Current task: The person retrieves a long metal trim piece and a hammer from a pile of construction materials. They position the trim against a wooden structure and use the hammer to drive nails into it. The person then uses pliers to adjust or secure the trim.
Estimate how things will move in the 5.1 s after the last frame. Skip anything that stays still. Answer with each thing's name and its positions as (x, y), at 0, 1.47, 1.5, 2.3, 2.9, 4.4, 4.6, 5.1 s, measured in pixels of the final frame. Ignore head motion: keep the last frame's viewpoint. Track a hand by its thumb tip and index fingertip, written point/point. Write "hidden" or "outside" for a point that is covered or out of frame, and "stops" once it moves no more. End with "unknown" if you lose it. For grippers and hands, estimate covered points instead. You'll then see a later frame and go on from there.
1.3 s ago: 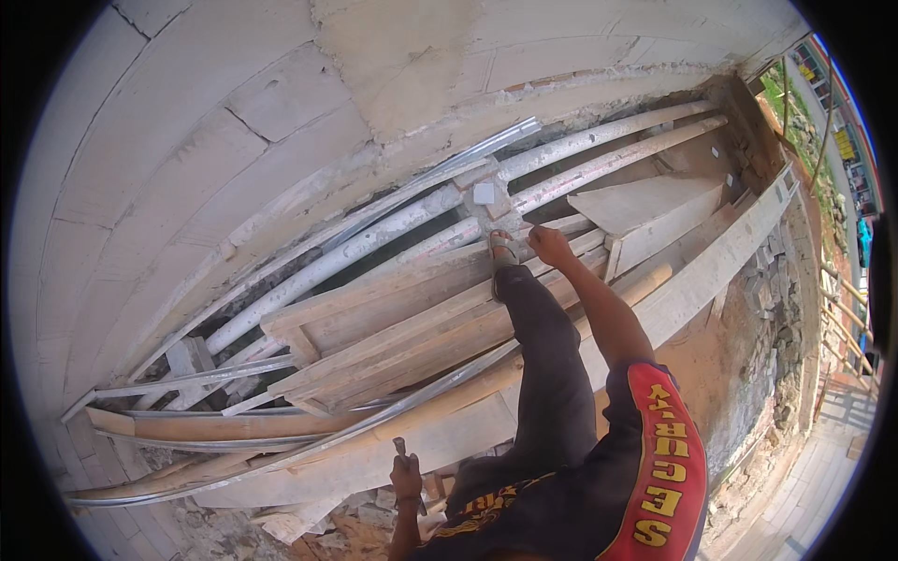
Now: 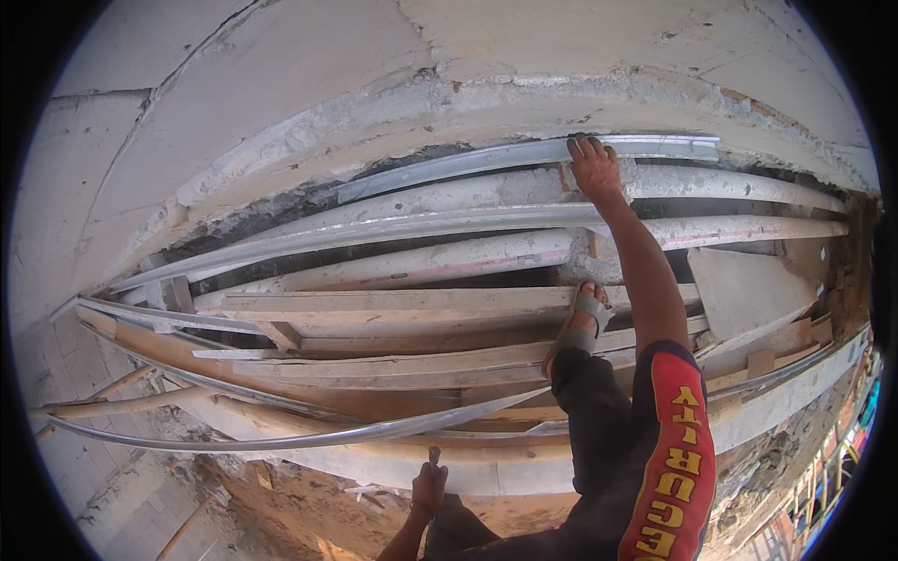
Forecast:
long silver metal trim: (526, 153) outside outside outside outside outside outside outside
dark long-handled pliers: (432, 470) (361, 536) (355, 539) (290, 511) (310, 496) outside outside outside
left hand: (445, 468)/(436, 474) (357, 533)/(361, 525) (351, 538)/(354, 530) (306, 518)/(291, 508) (324, 506)/(305, 484) outside outside outside
right hand: (574, 164)/(577, 142) (650, 535)/(660, 532) (644, 553)/(653, 549) outside outside outside outside outside

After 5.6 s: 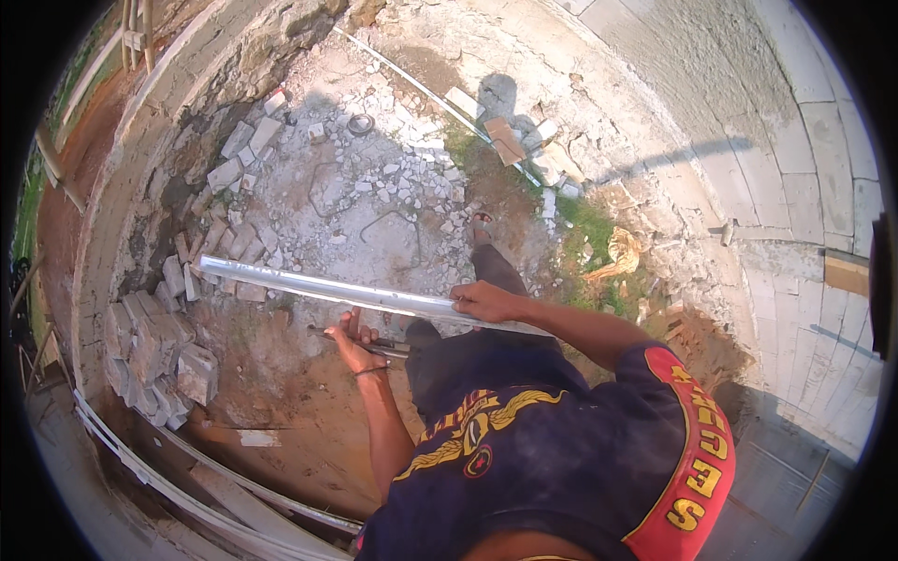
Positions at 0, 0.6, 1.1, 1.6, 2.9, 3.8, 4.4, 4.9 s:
long silver metal trim: (386, 299) (456, 232) (429, 253) (405, 267) (354, 276) (296, 323) (188, 378) (124, 423)
dark long-handled pliers: (362, 342) (430, 233) (421, 256) (405, 272) (384, 282) (306, 333) (194, 391) (128, 436)
bent wire loop: (390, 238) (390, 238) (390, 238) (390, 238) (333, 227) (340, 180) (185, 207) (90, 276)
bent wire loop: (328, 188) (328, 188) (328, 188) (328, 188) (326, 187) (347, 177) (193, 206) (97, 272)
left hand: (324, 327)/(348, 313) (422, 215)/(429, 225) (425, 248)/(428, 259) (406, 263)/(414, 273) (380, 271)/(386, 275) (300, 325)/(303, 314) (185, 413)/(190, 402) (123, 447)/(128, 437)
right hand: (457, 309)/(455, 306) (504, 182)/(506, 186) (518, 182)/(525, 181) (518, 179)/(525, 180) (333, 204)/(331, 204) (370, 171)/(367, 165) (195, 196)/(199, 188) (97, 271)/(100, 265)

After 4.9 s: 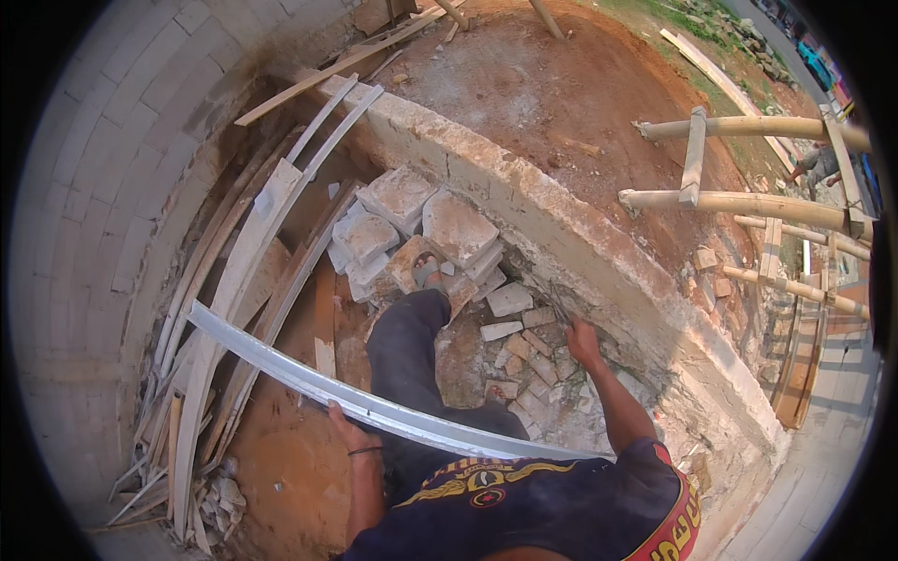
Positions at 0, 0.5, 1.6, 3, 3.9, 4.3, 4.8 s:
long silver metal trim: (368, 408) (284, 168) outside outside (798, 75) (826, 128) (844, 210)
dark long-handled pliers: (351, 418) (297, 204) outside outside (789, 78) (818, 132) (843, 220)
bent wire loop: (564, 311) (446, 8) hidden hidden hidden hidden hidden
bent wire loop: (561, 304) outside hidden hidden hidden hidden hidden
left hand: (330, 401)/(341, 386) (294, 182)/(310, 182) outside outside (795, 72)/(795, 80) (824, 127)/(823, 136) (846, 205)/(844, 213)
right hand: (566, 327)/(571, 324) outside outside outside/(721, 2) (791, 82)/(795, 91) (815, 133)/(821, 137) (842, 219)/(842, 223)

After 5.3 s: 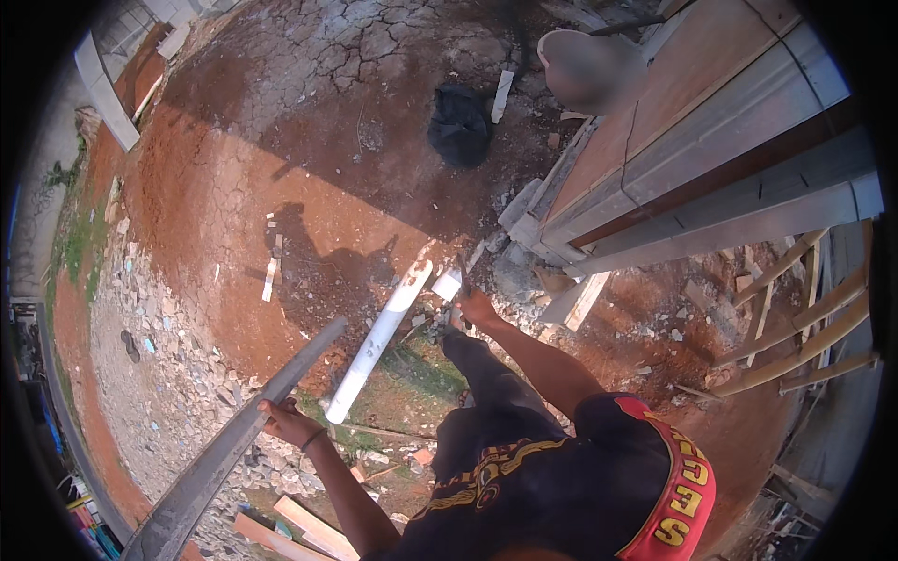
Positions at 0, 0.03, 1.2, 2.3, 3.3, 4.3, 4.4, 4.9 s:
long silver metal trim: (260, 411) (257, 400) (297, 143) (459, 122) (502, 142) (515, 156) (516, 155) (524, 150)
dark long-handled pliers: (466, 288) (463, 280) (572, 87) (555, 80) stops
wooden-handled hammer: hidden hidden hidden (466, 172) (499, 200) (500, 211) (501, 210) (504, 203)
black plastic bag: (459, 126) (459, 126) (459, 126) (459, 126) (460, 131) (460, 154) (461, 153) (464, 143)
left hand: (258, 398)/(268, 404) (254, 387)/(265, 392) (313, 114)/(315, 128) (457, 135)/(457, 136) (457, 117)/(462, 112) (472, 161)/(470, 165) (470, 160)/(467, 165) (463, 145)/(460, 145)
right hand: (458, 293)/(464, 299) (455, 285)/(462, 290) (583, 85)/(588, 87) (456, 176)/(463, 168) (481, 211)/(488, 208) (486, 220)/(492, 216) (486, 220)/(493, 216) (491, 210)/(498, 209)

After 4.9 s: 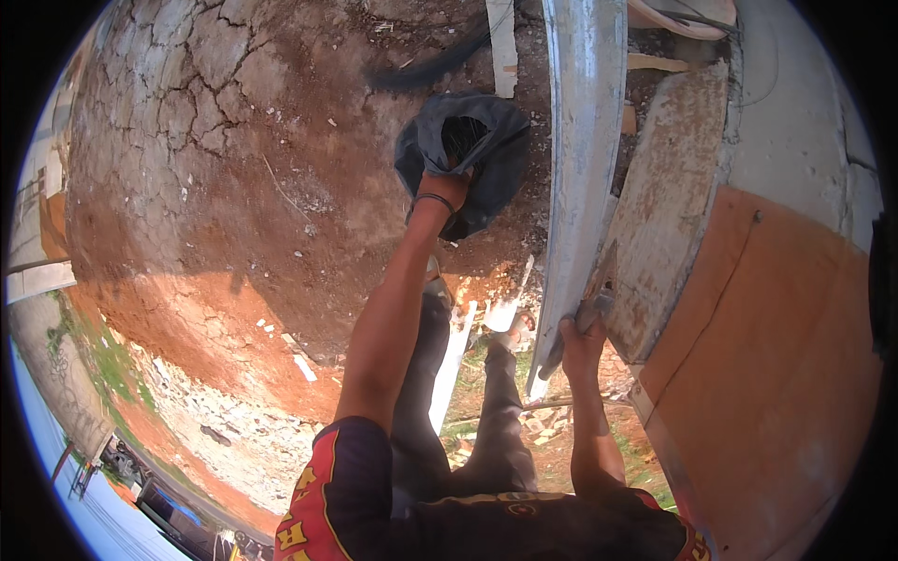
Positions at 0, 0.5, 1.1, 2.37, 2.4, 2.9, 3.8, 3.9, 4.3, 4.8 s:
long silver metal trim: (582, 154) (517, 153) (515, 142) (503, 125) (503, 125) (503, 125) (503, 125) (503, 125) (503, 125) (504, 135)
wooden-handled hammer: (582, 320) (535, 178) (526, 167) (529, 185) (529, 185) (529, 185) (529, 185) (529, 185) (529, 185) (520, 179)
pink plastic bucket: (681, 11) (681, 11) (681, 11) outside outside (609, 2) stops
small bunch of nails: hidden hidden hidden (622, 16) (622, 16) (608, 25) (583, 43) (533, 94) (480, 253) (457, 265)
left hand: (464, 163)/(455, 156) (432, 146)/(432, 119) (430, 154)/(436, 145) (488, 288)/(481, 263) (488, 288)/(482, 263) (497, 276)/(492, 252) (498, 232)/(508, 221) (475, 224)/(498, 213) (451, 236)/(463, 236) (465, 258)/(466, 269)
right hand: (560, 317)/(568, 305) (522, 177)/(525, 172) (522, 183)/(537, 176) (607, 59)/(604, 53) (607, 67)/(604, 60) (607, 31)/(600, 28) (585, 55)/(583, 67) (544, 115)/(539, 129) (496, 249)/(505, 251) (510, 206)/(534, 192)

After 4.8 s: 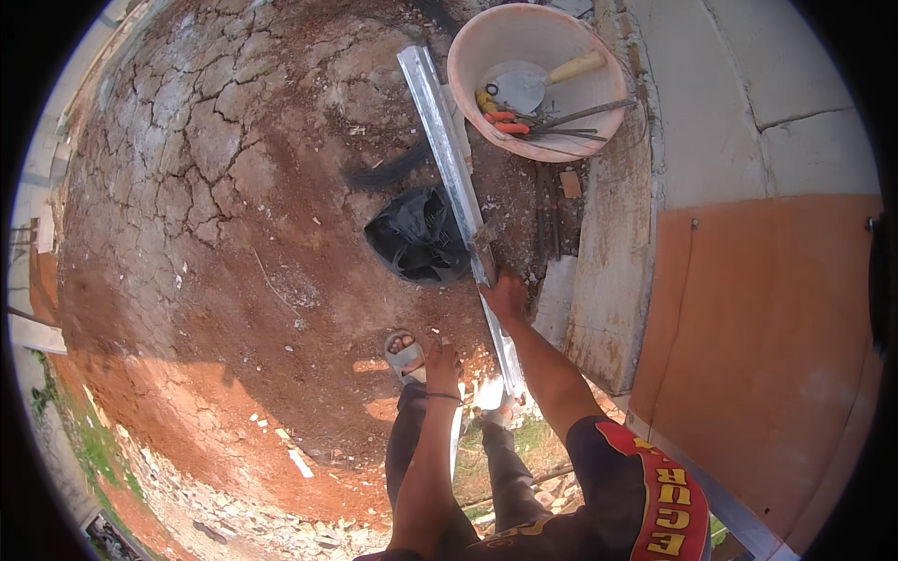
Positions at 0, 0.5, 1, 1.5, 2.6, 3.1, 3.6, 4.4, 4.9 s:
long silver metal trim: (467, 222) (476, 239) (393, 366) outside hidden hidden hidden hidden hidden
wooden-handled hammer: (487, 259) (494, 279) (485, 420) outside (754, 510) (777, 449) hidden hidden hidden
small bunch of nails: (441, 344) (448, 359) (415, 451) outside hidden hidden hidden hidden hidden
left hand: (447, 338)/(449, 348) (449, 349)/(450, 346) (416, 444)/(406, 433) outside/(424, 557) unknown
right hand: (482, 287)/(502, 270) (486, 306)/(504, 298) (483, 445)/(496, 410) (550, 554)/(557, 543) (733, 516)/(753, 506) (766, 459)/(767, 442) unknown

